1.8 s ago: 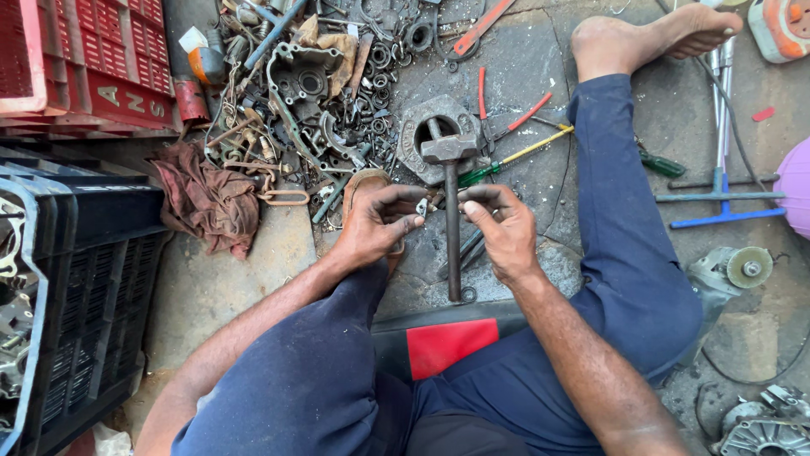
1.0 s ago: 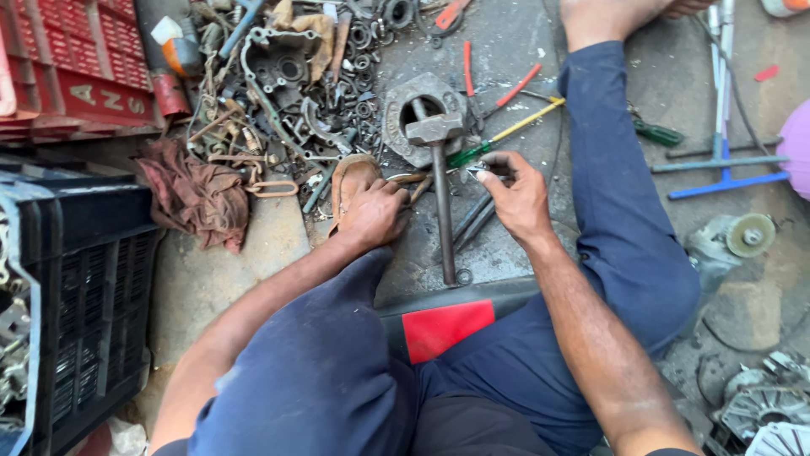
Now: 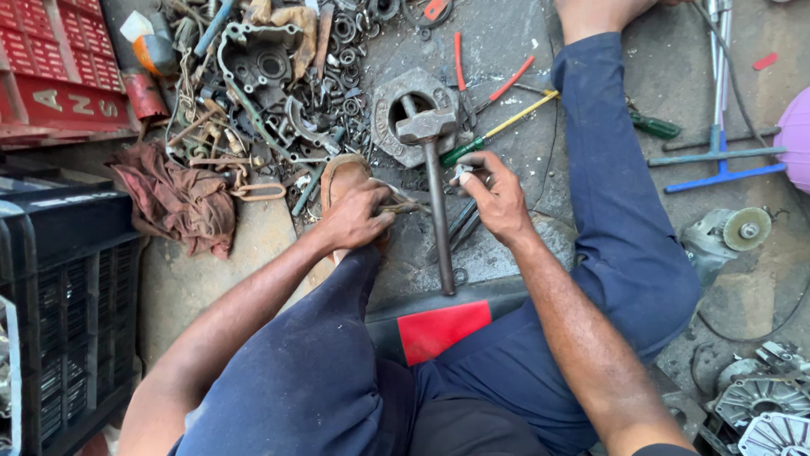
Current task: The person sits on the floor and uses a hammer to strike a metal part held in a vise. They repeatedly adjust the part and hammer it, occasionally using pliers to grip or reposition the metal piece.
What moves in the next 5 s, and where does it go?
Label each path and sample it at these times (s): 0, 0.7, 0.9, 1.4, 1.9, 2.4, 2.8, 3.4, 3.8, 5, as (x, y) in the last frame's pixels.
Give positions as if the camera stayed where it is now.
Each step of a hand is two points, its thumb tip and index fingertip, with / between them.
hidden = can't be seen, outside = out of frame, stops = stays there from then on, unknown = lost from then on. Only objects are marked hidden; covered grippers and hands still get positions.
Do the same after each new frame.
long-nose pliers: (396, 206) (398, 198) (407, 207) (402, 208) (410, 210) (408, 214) (404, 212) (398, 215) (386, 208) (391, 181)
small silver metal part: (462, 175) (443, 181) (441, 184) (438, 190) (452, 174) (449, 180) (445, 182) (435, 188) (422, 173) (422, 147)
left hand: (391, 216)/(390, 206) (379, 227)/(374, 225) (387, 245)/(396, 237) (398, 241)/(397, 239) (410, 239)/(392, 239) (412, 239)/(391, 240) (407, 233)/(386, 229) (403, 232)/(388, 223) (401, 227)/(381, 222) (396, 199)/(395, 185)
right hand: (462, 179)/(459, 167) (449, 187)/(441, 172) (446, 188)/(438, 174) (444, 194)/(437, 178) (449, 182)/(454, 167) (451, 187)/(452, 173) (450, 189)/(448, 177) (438, 193)/(437, 184) (428, 193)/(432, 163) (433, 197)/(448, 183)

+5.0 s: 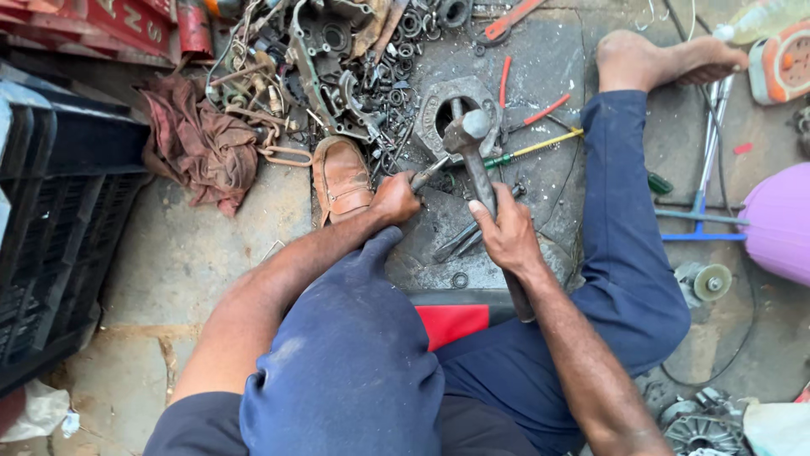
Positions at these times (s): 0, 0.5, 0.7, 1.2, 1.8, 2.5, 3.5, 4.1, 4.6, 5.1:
metal-handled hammer: (480, 177) (509, 169) (485, 187) (484, 191) (484, 195) (511, 194) (506, 195) (494, 188) (496, 184) (494, 182)
left hand: (417, 199)/(417, 186) (419, 204)/(421, 193) (420, 203)/(423, 192) (419, 202)/(424, 191) (418, 203)/(423, 191) (428, 170)/(435, 199) (421, 194)/(408, 175) (423, 194)/(408, 177) (407, 193)/(407, 184) (406, 195)/(406, 185)
right hand: (474, 204)/(486, 196) (502, 196)/(512, 182) (486, 206)/(496, 197) (485, 207)/(497, 204) (486, 212)/(499, 202) (506, 207)/(504, 219) (499, 206)/(498, 214) (485, 204)/(490, 211) (491, 207)/(496, 205) (488, 206)/(499, 193)

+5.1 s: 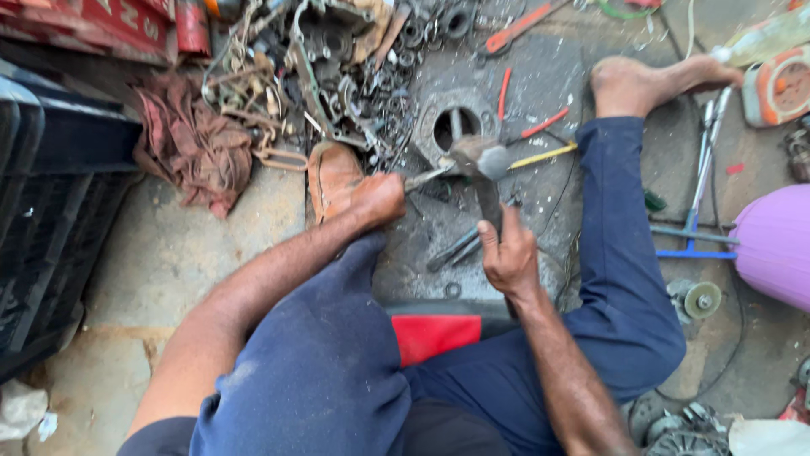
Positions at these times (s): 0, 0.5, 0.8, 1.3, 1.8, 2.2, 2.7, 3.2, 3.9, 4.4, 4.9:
metal-handled hammer: (489, 200) (502, 198) (485, 201) (492, 198) (532, 224) (527, 201) (502, 176) (476, 184) (476, 195) (495, 179) (496, 178)
small silver metal part: (448, 165) (452, 165) (453, 166) (455, 168) (456, 169) (449, 166) (450, 164) (445, 173) (428, 145) stops
left hand: (396, 206)/(396, 195) (393, 203)/(398, 195) (395, 202)/(397, 194) (396, 200)/(397, 194) (394, 201)/(396, 196) (390, 200)/(390, 195) (388, 199)/(388, 194) (403, 202)/(398, 195) (412, 201)/(396, 195) stops
right hand: (481, 224)/(492, 211) (497, 218)/(508, 212) (485, 217)/(505, 211) (485, 218)/(503, 211) (507, 231)/(519, 213) (522, 217)/(531, 209) (498, 187)/(510, 190) (473, 198)/(485, 208) (475, 206)/(484, 220) (486, 179)/(489, 195) (465, 165)/(465, 151)

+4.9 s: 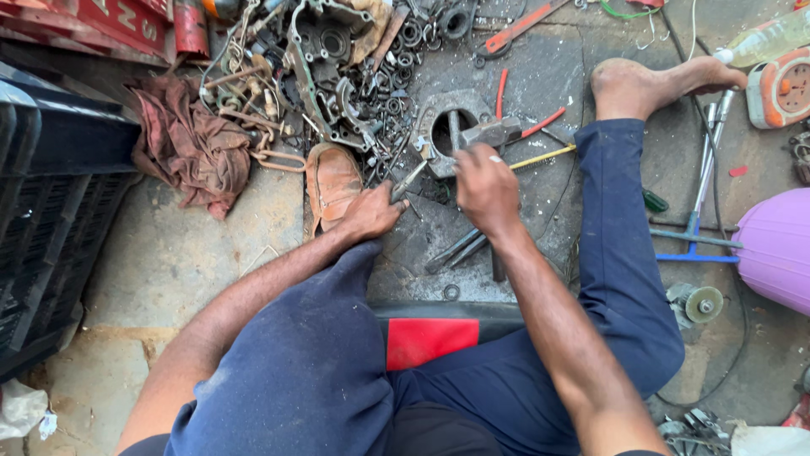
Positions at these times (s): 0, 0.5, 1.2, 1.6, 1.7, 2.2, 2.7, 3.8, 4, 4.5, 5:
metal-handled hammer: (494, 185) (494, 185) (494, 185) (494, 185) (494, 185) (494, 185) (494, 185) (494, 185) (494, 185) (491, 184) (473, 189)
small silver metal part: (425, 148) (430, 151) (436, 157) (435, 161) (436, 162) (434, 163) (436, 165) (438, 163) (437, 160) (443, 167) (449, 166)
right hand: (461, 169)/(460, 155) (443, 154)/(430, 142) (449, 148)/(432, 138) (444, 152)/(433, 140) (443, 153)/(433, 141) (444, 154)/(434, 142) (443, 156)/(435, 143) (451, 152)/(445, 134) (493, 163)/(511, 148) (476, 195)/(479, 194) (468, 212)/(484, 212)

